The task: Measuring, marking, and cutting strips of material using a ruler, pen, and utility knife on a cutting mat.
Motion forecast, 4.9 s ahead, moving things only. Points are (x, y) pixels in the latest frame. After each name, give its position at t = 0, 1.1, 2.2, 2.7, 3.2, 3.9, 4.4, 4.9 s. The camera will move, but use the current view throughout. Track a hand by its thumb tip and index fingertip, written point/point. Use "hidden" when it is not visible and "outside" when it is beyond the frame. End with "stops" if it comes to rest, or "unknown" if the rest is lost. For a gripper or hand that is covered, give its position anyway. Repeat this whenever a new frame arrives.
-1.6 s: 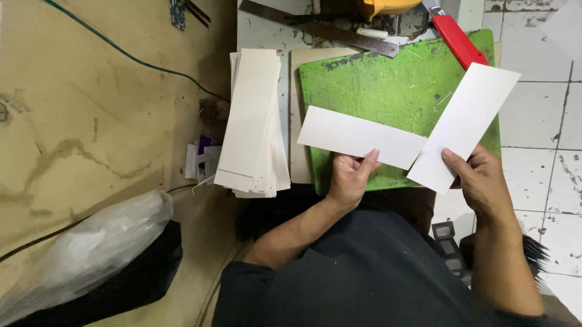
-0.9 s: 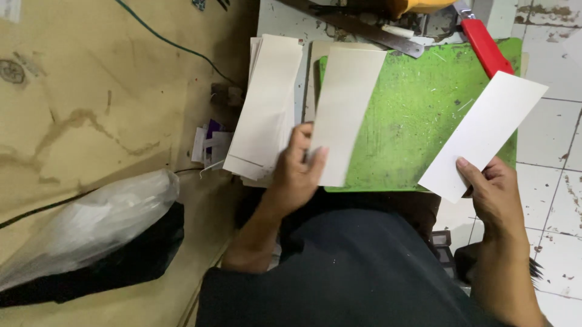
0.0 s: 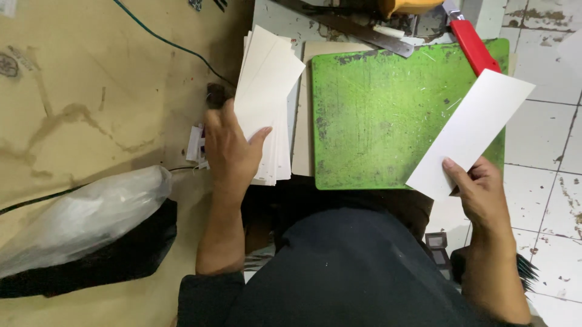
bundle of white card strips: (471, 134) (421, 147) (362, 129) (363, 148) (364, 145) (363, 146) stops
left hand: (268, 130)/(231, 101) (277, 128)/(234, 104) (368, 147)/(340, 117) (363, 143)/(337, 123) (363, 143)/(340, 123) (363, 144)/(341, 122) (347, 145)/(348, 130) (374, 147)/(348, 140)
right hand: (448, 163)/(447, 160) (403, 172)/(405, 173) (376, 169)/(382, 151) (378, 178)/(372, 160) (379, 176)/(374, 161) (378, 177)/(373, 161) (382, 174)/(375, 159) (383, 173)/(375, 159)

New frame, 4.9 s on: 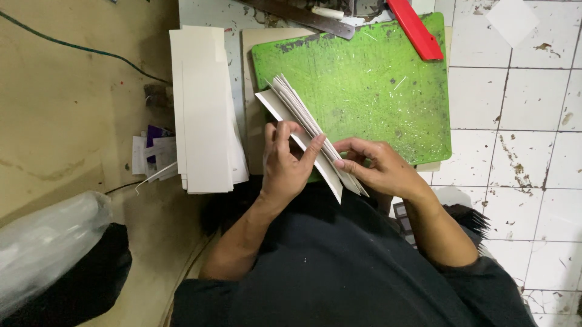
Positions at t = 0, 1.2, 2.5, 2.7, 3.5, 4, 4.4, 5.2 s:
bundle of white card strips: (309, 139) (309, 139) (310, 139) (310, 139) (310, 140) (309, 141) (307, 143) (306, 168)
small stack of cream card strips: hidden hidden hidden hidden hidden hidden (323, 130) (203, 96)
left hand: (324, 140)/(298, 135) (325, 140)/(300, 139) (330, 145)/(304, 135) (330, 145)/(304, 136) (319, 144)/(290, 114) (330, 149)/(304, 135) (325, 150)/(300, 134) (301, 156)/(282, 146)
right hand: (337, 165)/(327, 151) (339, 161)/(328, 149) (339, 161)/(328, 150) (337, 160)/(326, 150) (339, 159)/(327, 149) (337, 164)/(327, 153) (346, 152)/(335, 146) (240, 104)/(240, 92)

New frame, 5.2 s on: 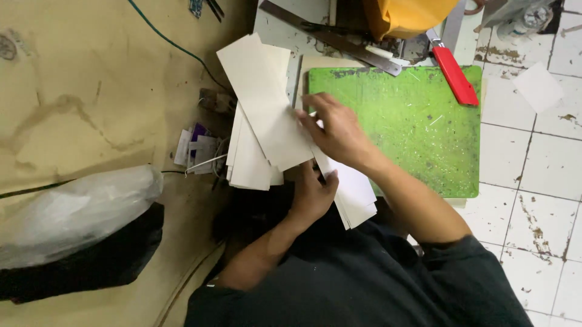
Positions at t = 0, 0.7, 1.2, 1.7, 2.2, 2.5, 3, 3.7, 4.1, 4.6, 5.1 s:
bundle of white card strips: (341, 182) (346, 142) (381, 144) (366, 158) (371, 167) (335, 163) (371, 144) (375, 150) (381, 147) (388, 149) (389, 155)
left hand: (339, 170)/(322, 158) (357, 159)/(335, 129) (368, 152)/(368, 142) (374, 188)/(376, 119) (374, 184)/(386, 136) (372, 190)/(369, 138) (419, 195)/(436, 180) (430, 166)/(434, 153) (364, 148)/(325, 101) (354, 154)/(329, 115) (374, 157)/(384, 152)
right hand: (300, 112)/(301, 103) (382, 162)/(377, 153) (358, 166)/(394, 131) (343, 174)/(374, 136) (344, 177)/(361, 144) (378, 174)/(389, 140) (417, 167)/(419, 171) (416, 168)/(420, 168) (427, 167)/(426, 165) (430, 176)/(451, 155) (435, 178)/(452, 157)

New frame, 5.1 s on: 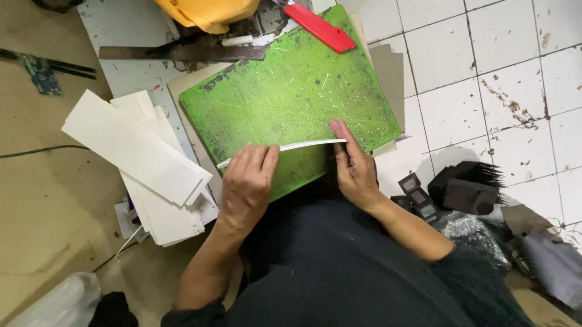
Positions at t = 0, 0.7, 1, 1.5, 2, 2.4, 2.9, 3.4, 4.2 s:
bundle of white card strips: (282, 148) (268, 154) (265, 155) (275, 167) (270, 189) (235, 209) (248, 229) (262, 175) (262, 157)
steel ruler: (182, 53) (182, 53) (182, 53) (182, 53) (182, 53) (182, 53) (171, 52) (335, 142) (330, 150)
yellow rubber band: hidden hidden hidden hidden (318, 166) (257, 181) (262, 198) (298, 151) (302, 135)
left hand: (272, 156)/(278, 147) (292, 152)/(302, 139) (294, 152)/(302, 143) (269, 164)/(265, 155) (264, 189)/(263, 179) (243, 196)/(238, 179) (274, 236)/(244, 197) (289, 184)/(271, 144) (297, 165)/(283, 121)
right hand: (337, 147)/(339, 120) (321, 152)/(325, 122) (343, 147)/(334, 122) (350, 176)/(360, 189) (320, 171)/(300, 141) (283, 169)/(271, 150) (206, 50)/(207, 46) (370, 199)/(359, 172) (356, 205)/(352, 181)

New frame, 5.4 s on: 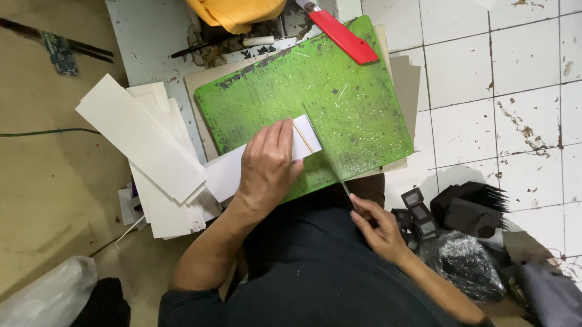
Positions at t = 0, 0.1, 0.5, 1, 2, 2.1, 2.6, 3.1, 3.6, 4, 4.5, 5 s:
bundle of white card strips: (262, 159) (264, 159) (262, 159) (261, 159) (259, 161) (259, 161) (258, 156) (272, 142) (276, 138) (282, 139) stops
steel ruler: (333, 165) (358, 147) (331, 165) (337, 159) (336, 165) (343, 160) (348, 154) (338, 140) (337, 137) (348, 130) (347, 126) (289, 140)
yellow rubber band: (303, 136) (303, 136) (303, 137) (301, 138) (298, 140) (299, 139) (301, 144) (272, 189) hidden hidden hidden hidden
left hand: (297, 164)/(290, 121) (297, 163)/(290, 120) (297, 163)/(290, 119) (295, 162)/(288, 120) (294, 163)/(284, 121) (294, 164)/(285, 121) (291, 153)/(291, 122) (252, 194)/(252, 158) (281, 170)/(253, 136) (282, 165)/(257, 134) (277, 159)/(257, 137) (275, 161)/(254, 135)
right hand: (352, 215)/(350, 194) (367, 206)/(367, 185) (353, 217)/(352, 196) (355, 213)/(355, 193) (354, 213)/(353, 194) (356, 214)/(356, 193) (362, 206)/(363, 186) (354, 193)/(360, 172) (352, 197)/(364, 171) (364, 192)/(374, 171) (365, 187)/(376, 167) (322, 197)/(324, 177)

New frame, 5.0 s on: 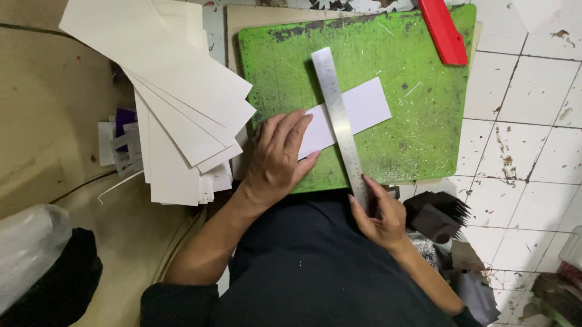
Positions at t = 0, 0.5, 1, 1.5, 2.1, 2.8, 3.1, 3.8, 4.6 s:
steel ruler: (342, 129) (314, 128) stops
right hand: (353, 198)/(364, 178) (333, 195)/(341, 173) (336, 194)/(343, 170) stops

